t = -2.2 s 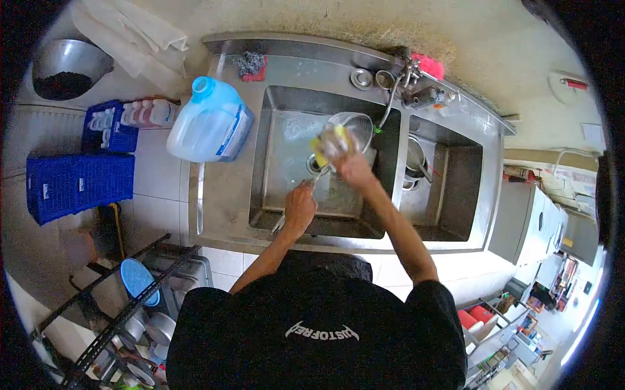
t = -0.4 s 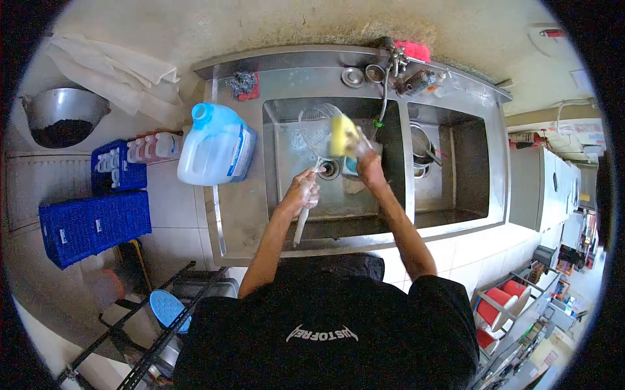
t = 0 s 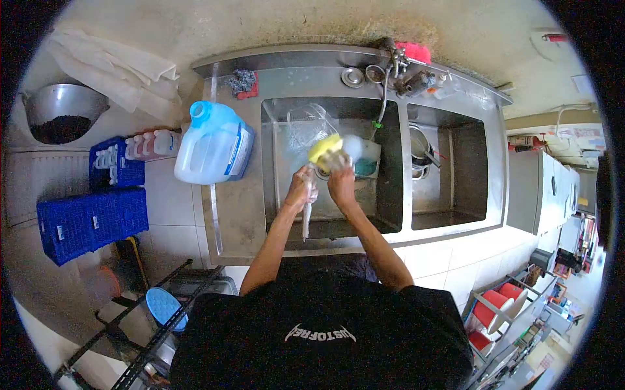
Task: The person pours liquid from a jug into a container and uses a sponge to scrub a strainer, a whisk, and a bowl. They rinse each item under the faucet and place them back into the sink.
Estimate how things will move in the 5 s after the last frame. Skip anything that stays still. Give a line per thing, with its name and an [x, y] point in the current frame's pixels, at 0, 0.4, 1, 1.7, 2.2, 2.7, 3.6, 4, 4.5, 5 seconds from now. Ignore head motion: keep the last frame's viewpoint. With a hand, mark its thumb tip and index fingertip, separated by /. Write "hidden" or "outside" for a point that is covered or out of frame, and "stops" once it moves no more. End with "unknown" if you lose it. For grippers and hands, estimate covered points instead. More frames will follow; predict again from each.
wire strainer with long metal handle: [311, 132] [332, 128] [300, 160] [299, 169] [325, 149] [326, 134] [324, 126] [343, 123] [333, 131] [325, 130]
yellow sponge: [325, 149] [354, 128] [326, 108] [292, 81] stops
steel wool scrubber with red pad: [244, 83] [244, 83] [244, 83] [299, 110] [362, 154] [358, 150] [353, 157] [361, 159] [365, 174] [362, 153]
left hand: [313, 170]/[320, 169] [309, 182]/[309, 168] [295, 194]/[299, 190] [290, 192]/[294, 196] [315, 168]/[317, 167] [320, 157]/[318, 153] [319, 136]/[320, 120] [340, 127]/[351, 123] [335, 129]/[337, 129] [326, 137]/[326, 138]
right hand: [339, 167]/[334, 154] [357, 142]/[363, 124] [321, 116]/[321, 100] [298, 111]/[313, 96] [365, 147]/[369, 150] [407, 64]/[407, 59] [364, 147]/[357, 150] [359, 155]/[357, 156] [354, 171]/[358, 172] [370, 150]/[364, 148]

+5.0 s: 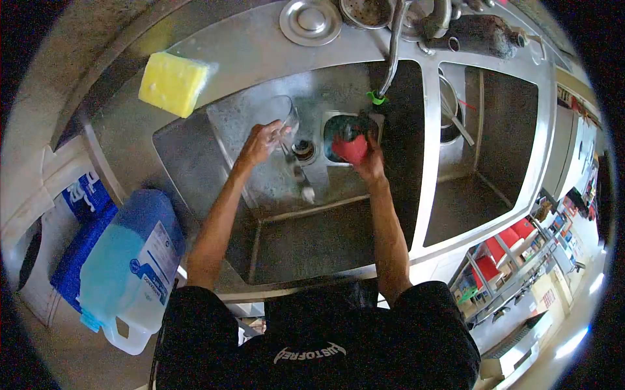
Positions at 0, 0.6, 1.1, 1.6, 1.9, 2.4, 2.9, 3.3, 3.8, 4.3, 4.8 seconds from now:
wire strainer with long metal handle: [281, 119] [288, 139] [279, 158] [284, 158] [280, 161] [283, 162] [285, 154] [302, 177] [293, 192] [252, 221] [258, 252]
steel wool scrubber with red pad: [353, 142] [345, 143] [287, 155] [297, 156] [293, 164] [297, 154] [307, 149] [344, 154] [344, 153] [358, 158] [332, 148]
left hand: [286, 134]/[286, 130] [278, 133]/[280, 132] [272, 144]/[275, 156] [267, 151]/[265, 153] [272, 149]/[268, 151] [275, 151]/[270, 151] [260, 137]/[261, 138] [275, 134]/[285, 141] [281, 152]/[284, 160] [227, 195]/[231, 206] [233, 224]/[236, 235]
right hand: [367, 135]/[355, 130] [349, 134]/[357, 124] [281, 148]/[281, 138] [283, 154]/[280, 147] [292, 150]/[288, 143] [291, 159]/[287, 152] [304, 132]/[306, 124] [343, 126]/[340, 123] [352, 129]/[351, 123] [359, 140]/[358, 135] [279, 219]/[268, 220]

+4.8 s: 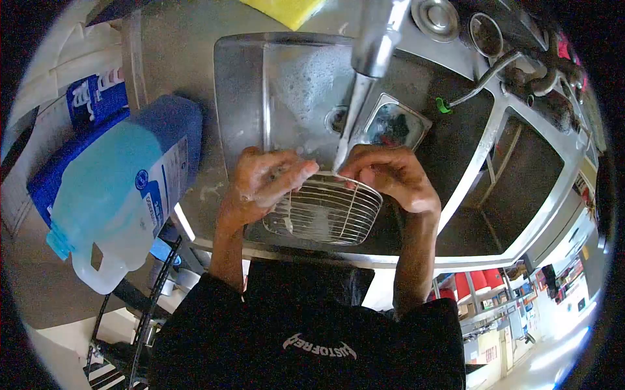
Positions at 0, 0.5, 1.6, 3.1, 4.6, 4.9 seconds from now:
wire strainer with long metal handle: [324, 207] [330, 220] [337, 184] [334, 186] [324, 154] [324, 154]
metal wire whisk: hidden hidden hidden hidden [476, 215] [393, 219]
left hand: [312, 166]/[299, 180] [323, 177]/[310, 188] [320, 164]/[314, 172] [381, 248]/[394, 204] [451, 247]/[451, 224] [383, 235]/[393, 230]
right hand: [362, 179]/[347, 176] [368, 196]/[361, 196] [379, 135]/[376, 118] [390, 194]/[366, 166] [446, 255]/[452, 241] [392, 264]/[394, 251]

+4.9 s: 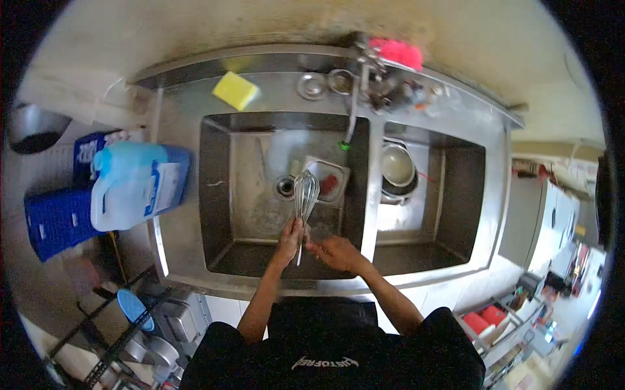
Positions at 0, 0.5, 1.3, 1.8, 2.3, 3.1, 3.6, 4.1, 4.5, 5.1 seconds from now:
yellow sponge: [235, 91] [223, 88] [303, 174] [278, 190] [288, 191] [297, 215] [312, 232] [308, 228] [304, 218] [275, 231]
metal wire whisk: [304, 207] [248, 221] [265, 180] [272, 188] [275, 226] [316, 206] [319, 208] [296, 207] [290, 203] [260, 207]
left hand: [298, 218]/[309, 221] [249, 233]/[250, 243] [260, 192]/[267, 191] [269, 203]/[277, 200] [279, 245]/[275, 245] [316, 232]/[307, 226] [307, 224]/[317, 212] [299, 215]/[308, 207] [289, 216]/[293, 207] [260, 212]/[273, 211]
right hand: [313, 244]/[317, 241] [221, 105]/[223, 82] [298, 172]/[301, 165] [276, 210]/[274, 195] [284, 212]/[272, 204] [322, 214]/[311, 216] [314, 237]/[315, 228] [317, 245]/[324, 225] [304, 238]/[304, 224] [273, 235]/[273, 225]

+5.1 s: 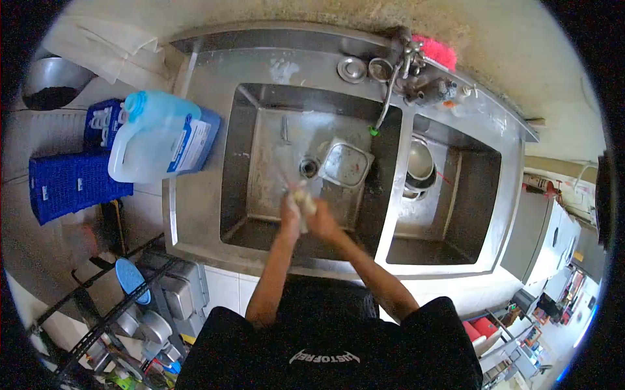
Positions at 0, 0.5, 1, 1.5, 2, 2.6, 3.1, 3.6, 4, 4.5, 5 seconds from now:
yellow sponge: [304, 203] [317, 200] [350, 205] [367, 216] [342, 221] [342, 236] [334, 234] [343, 223] [353, 205] [341, 215] [339, 224]
metal wire whisk: [290, 177] [303, 181] [330, 184] [312, 189] [319, 194] [288, 186] [301, 188] [312, 179] [332, 182] [315, 183] [309, 186]
left hand: [290, 182]/[302, 184] [299, 188]/[313, 193] [326, 191]/[337, 191] [330, 191]/[333, 185] [318, 192]/[333, 182] [300, 171]/[305, 168] [311, 188]/[311, 177] [323, 183]/[336, 179] [345, 179]/[347, 183] [334, 184]/[333, 186] [318, 179]/[321, 183]
right hand: [303, 205]/[303, 195] [312, 215]/[312, 200] [344, 220]/[343, 208] [360, 224]/[360, 214] [348, 225]/[348, 209] [347, 245]/[347, 228] [333, 233]/[328, 222] [342, 224]/[341, 210] [354, 209]/[351, 201] [341, 219]/[336, 210] [341, 218]/[341, 209]

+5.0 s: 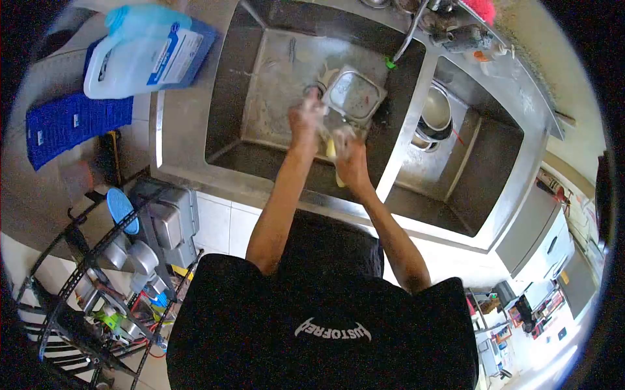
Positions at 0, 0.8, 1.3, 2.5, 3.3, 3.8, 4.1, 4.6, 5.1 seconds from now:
yellow sponge: [336, 152] [332, 138] [326, 143] [330, 100] [306, 123] [319, 142] [352, 152] [366, 175] [374, 162]
metal wire whisk: [305, 102] [280, 79] [302, 89] [323, 123] [292, 109] [293, 107] [330, 116] [342, 120] [362, 102]
left hand: [316, 95]/[321, 102] [283, 83]/[301, 90] [308, 93]/[312, 104] [328, 133]/[324, 127] [292, 125]/[297, 128] [292, 117]/[317, 116] [328, 115]/[342, 113] [345, 120]/[353, 128] [370, 104]/[371, 110]
right hand: [339, 145]/[340, 136] [323, 134]/[340, 116] [316, 131]/[318, 122] [339, 120]/[333, 99] [309, 122]/[303, 118] [318, 162]/[322, 143] [349, 163]/[346, 157] [368, 166]/[357, 156] [374, 147]/[368, 143]

